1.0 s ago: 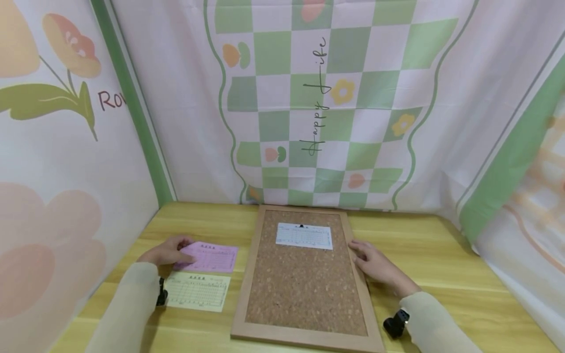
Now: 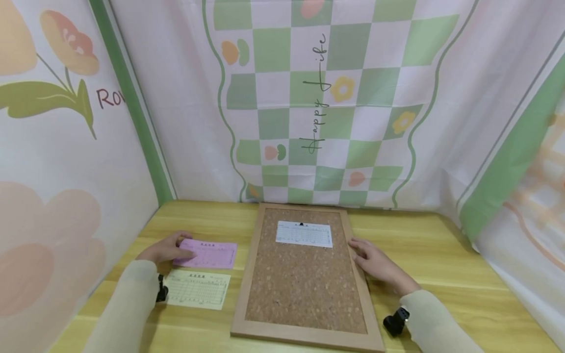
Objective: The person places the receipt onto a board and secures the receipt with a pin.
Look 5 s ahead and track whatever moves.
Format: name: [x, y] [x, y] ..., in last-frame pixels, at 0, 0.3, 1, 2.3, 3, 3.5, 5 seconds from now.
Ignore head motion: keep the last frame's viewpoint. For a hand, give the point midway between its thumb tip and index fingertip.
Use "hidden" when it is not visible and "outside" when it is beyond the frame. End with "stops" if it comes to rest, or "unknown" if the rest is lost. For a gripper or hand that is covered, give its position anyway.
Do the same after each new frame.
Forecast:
pink receipt: [206, 254] [206, 254] [206, 252] [208, 241] [212, 235] [222, 235] [262, 242]
left hand: [205, 247] [200, 245] [198, 239] [199, 226] [201, 226] [210, 228] [250, 235]

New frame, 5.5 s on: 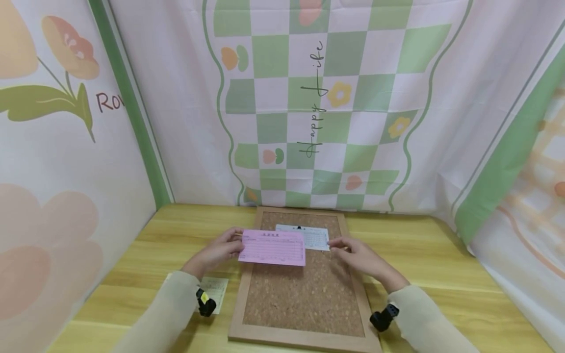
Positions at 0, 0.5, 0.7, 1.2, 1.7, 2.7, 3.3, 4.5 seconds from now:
pink receipt: [273, 247] [283, 251] [287, 253] [293, 252] [298, 255] [301, 263] stops
left hand: [258, 240] [268, 240] [272, 242] [276, 243] [281, 247] [285, 256] stops
right hand: [342, 246] [332, 252] [330, 254] [335, 257] [339, 259] [343, 266] stops

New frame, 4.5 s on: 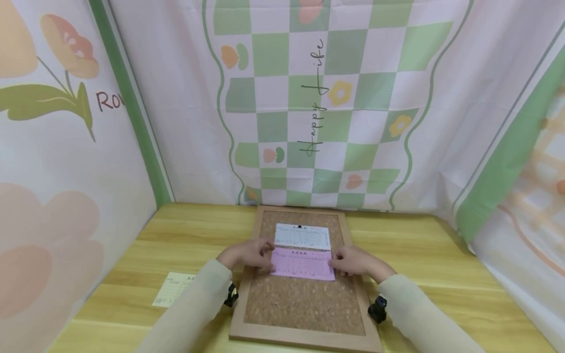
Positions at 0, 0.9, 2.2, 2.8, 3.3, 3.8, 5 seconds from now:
small pale push pin: hidden hidden hidden [395, 274] [396, 274] [396, 276] [383, 260]
right hand: [344, 265] [346, 264] [381, 259] [395, 261] [396, 265] [399, 267] [394, 262]

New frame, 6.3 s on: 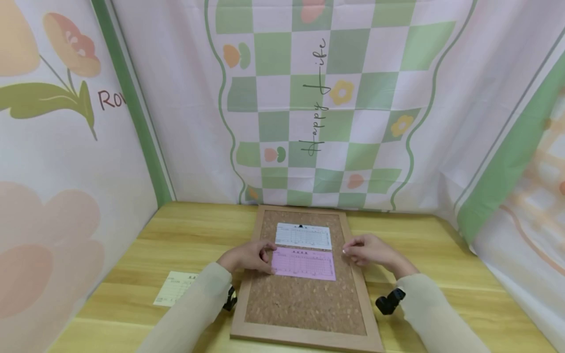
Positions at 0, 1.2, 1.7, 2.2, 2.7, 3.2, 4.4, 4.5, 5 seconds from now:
small pale push pin: [343, 251] [310, 248] [301, 249] stops
right hand: [355, 252] [323, 247] [314, 247] stops

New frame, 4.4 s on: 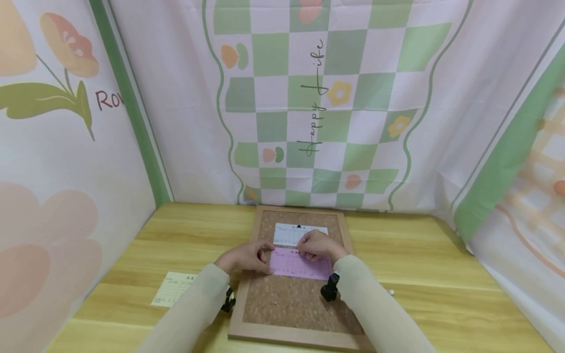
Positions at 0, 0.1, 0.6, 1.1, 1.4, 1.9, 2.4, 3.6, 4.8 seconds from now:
left hand: [285, 260] [285, 260] [285, 260] [285, 260] [285, 260] [285, 260] [285, 260] [285, 260] [240, 261]
right hand: [310, 249] [310, 249] [310, 249] [310, 249] [313, 249] [332, 247] [351, 251] [359, 254] [359, 254]

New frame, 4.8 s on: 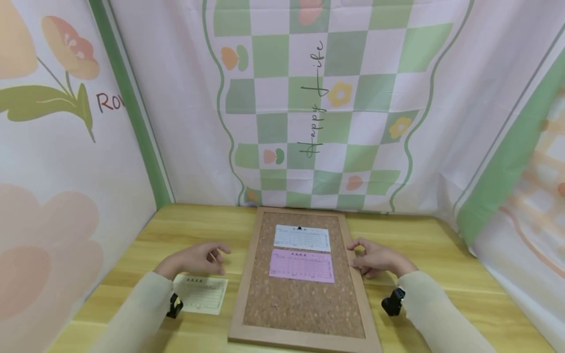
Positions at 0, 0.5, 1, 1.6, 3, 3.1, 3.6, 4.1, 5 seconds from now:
left hand: [240, 263] [214, 272] [196, 277] [192, 278] [189, 282] [190, 282] [189, 284] [187, 284] [188, 273]

